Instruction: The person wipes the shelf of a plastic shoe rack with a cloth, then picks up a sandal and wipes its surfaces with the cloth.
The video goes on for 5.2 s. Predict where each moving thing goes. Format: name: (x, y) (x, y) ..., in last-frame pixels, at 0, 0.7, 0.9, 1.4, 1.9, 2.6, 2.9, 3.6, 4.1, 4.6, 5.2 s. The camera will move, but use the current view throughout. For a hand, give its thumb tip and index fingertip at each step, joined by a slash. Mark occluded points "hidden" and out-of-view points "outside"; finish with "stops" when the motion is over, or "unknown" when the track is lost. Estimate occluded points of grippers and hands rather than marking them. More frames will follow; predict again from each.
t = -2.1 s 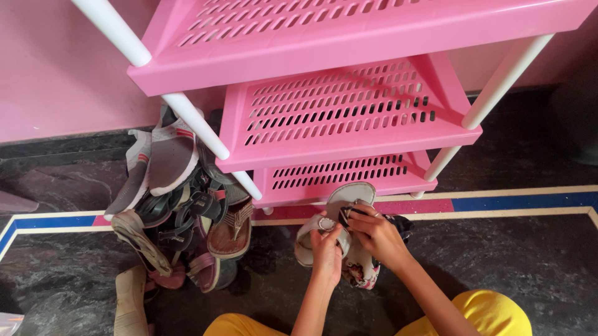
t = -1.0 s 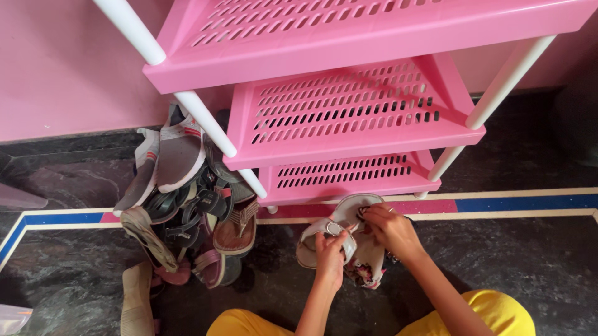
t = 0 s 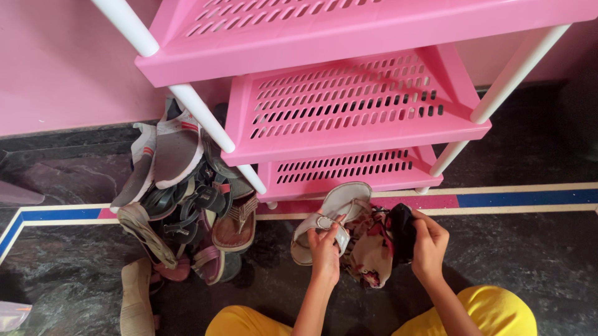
light grey sandal with round buckle: (331, 222) (338, 224) (338, 228) (338, 230) (337, 230) (347, 232) (341, 223) (359, 226) (359, 232) stops
black and cream patterned cloth: (378, 243) (372, 253) (373, 253) (373, 253) (373, 253) (373, 250) (374, 250) (384, 249) (390, 221) (386, 222) (388, 228)
left hand: (334, 225)/(322, 213) (345, 230)/(333, 216) (346, 234)/(334, 219) (344, 235)/(334, 222) (343, 233)/(334, 218) (330, 229)/(330, 238) (363, 224)/(357, 226) (367, 225)/(368, 224) (358, 222)/(358, 222) (356, 222)/(356, 225) (360, 229)/(362, 229)
right hand: (418, 221)/(411, 212) (369, 219)/(374, 212) (369, 221)/(374, 214) (374, 219)/(378, 213) (376, 218)/(379, 215) (365, 214)/(363, 209) (370, 217)/(367, 211) (385, 223)/(389, 218) (382, 246)/(379, 236) (376, 253)/(365, 234) (385, 256)/(366, 234)

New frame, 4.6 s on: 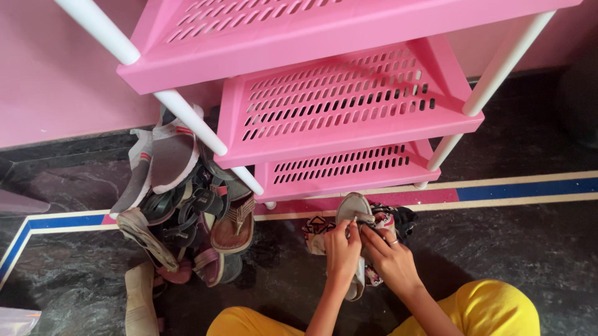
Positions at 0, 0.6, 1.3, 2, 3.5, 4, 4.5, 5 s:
light grey sandal with round buckle: (355, 233) (359, 236) (354, 235) (346, 235) (329, 234) (325, 236) (327, 234) (319, 238)
black and cream patterned cloth: (385, 221) (388, 227) (385, 224) (390, 229) (374, 222) (371, 249) (376, 229) (370, 246)
left hand: (354, 222)/(355, 225) (358, 229)/(361, 228) (355, 225)/(356, 223) (374, 233)/(364, 220) (353, 235)/(351, 240) (358, 242)/(351, 235) (357, 242)/(350, 235) (345, 241)/(346, 237)
right hand: (375, 252)/(364, 234) (386, 256)/(366, 234) (387, 251)/(369, 231) (364, 254)/(367, 225) (377, 245)/(357, 222) (376, 237)/(362, 221) (380, 248)/(370, 232) (378, 243)/(367, 226)

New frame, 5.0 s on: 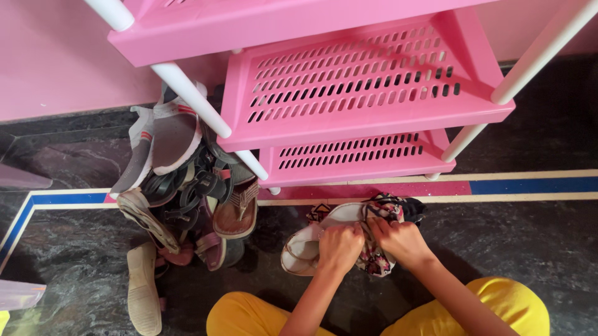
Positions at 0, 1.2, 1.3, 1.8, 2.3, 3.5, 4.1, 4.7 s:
light grey sandal with round buckle: (325, 230) (362, 218) (365, 217) (364, 210) (366, 201) (363, 208) (355, 200) (361, 201)
black and cream patterned cloth: (377, 239) (400, 223) (400, 218) (397, 213) (397, 208) (392, 217) (387, 232) (396, 218)
left hand: (352, 233)/(353, 229) (371, 189)/(363, 190) (374, 192)/(367, 195) (374, 186)/(368, 190) (370, 201)/(364, 184) (360, 225)/(351, 208) (348, 215)/(340, 202) (346, 213)/(344, 200)
right hand: (386, 236)/(376, 219) (384, 255)/(375, 235) (385, 258)/(372, 227) (379, 241)/(366, 217) (380, 224)/(368, 201) (379, 229)/(367, 201) (394, 226)/(401, 210) (361, 228)/(361, 214)

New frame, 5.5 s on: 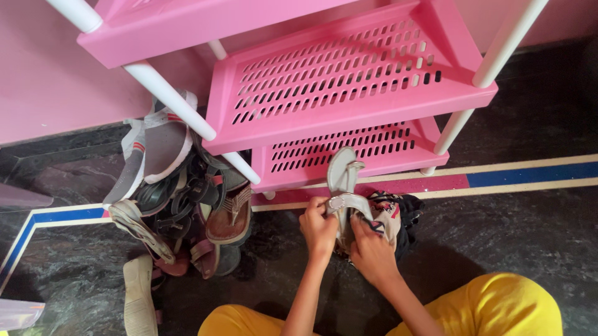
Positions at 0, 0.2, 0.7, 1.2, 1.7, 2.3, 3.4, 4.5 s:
black and cream patterned cloth: (387, 222) (386, 222) (388, 228) (389, 227) (390, 227) (382, 239) (387, 227) (387, 224)
left hand: (330, 209)/(327, 199) (330, 211)/(329, 201) (335, 212)/(333, 204) (336, 210)/(336, 204) (340, 217)/(339, 208) (327, 203)/(322, 195) (337, 210)/(331, 201) (340, 210)/(334, 200)
right hand: (356, 244)/(355, 217) (356, 249)/(352, 221) (356, 266)/(344, 234) (359, 256)/(351, 229) (370, 243)/(360, 216) (391, 263)/(384, 245) (364, 259)/(367, 230) (367, 246)/(370, 225)

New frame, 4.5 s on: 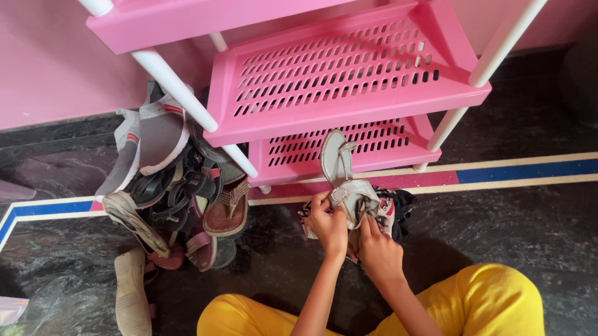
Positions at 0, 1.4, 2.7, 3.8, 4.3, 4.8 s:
light grey sandal with round buckle: (346, 187) (351, 190) (357, 197) (353, 193) stops
black and cream patterned cloth: (383, 217) (382, 221) (383, 205) (383, 214) (390, 203) (386, 212)
left hand: (339, 203)/(333, 192) (341, 208)/(336, 196) (347, 206)/(345, 204) (322, 193)/(347, 186) (339, 199)/(345, 192) (341, 201)/(346, 193)
right hand: (364, 238)/(367, 217) (385, 254)/(376, 226) (368, 221)/(376, 208) (393, 230)/(401, 230) (372, 228)/(372, 215) (362, 249)/(358, 224)

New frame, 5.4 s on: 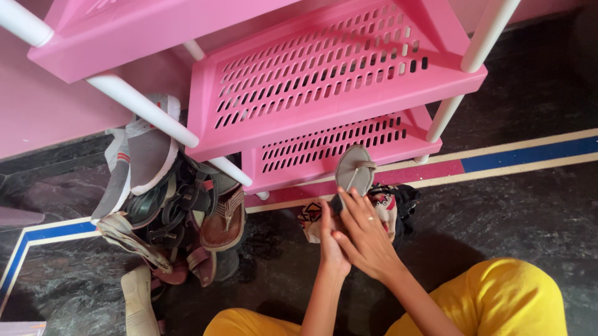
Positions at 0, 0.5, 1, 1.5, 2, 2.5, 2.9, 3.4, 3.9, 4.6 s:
light grey sandal with round buckle: (351, 185) (345, 190) (341, 193) (351, 200) (340, 195) (340, 180) (361, 177) (343, 184) (350, 187) (354, 196)
black and cream patterned cloth: (388, 211) (386, 216) (373, 225) (372, 218) (373, 223) (363, 233) (363, 234) (386, 225) (388, 221) (372, 233)
left hand: (322, 205)/(351, 196) (312, 208)/(346, 198) (342, 210)/(346, 202) (354, 217)/(354, 216) (347, 222)/(350, 200) (343, 206)/(346, 197) (341, 195)/(338, 193) (339, 189)/(345, 191) (336, 202)/(335, 201) (312, 210)/(323, 208)
right hand: (337, 234)/(342, 205) (347, 248)/(346, 226) (383, 226)/(382, 214) (369, 222)/(367, 209) (363, 209)/(363, 200) (350, 195)/(365, 191) (351, 196)/(359, 189) (353, 207)/(349, 188) (357, 220)/(350, 198) (391, 208)/(386, 189)

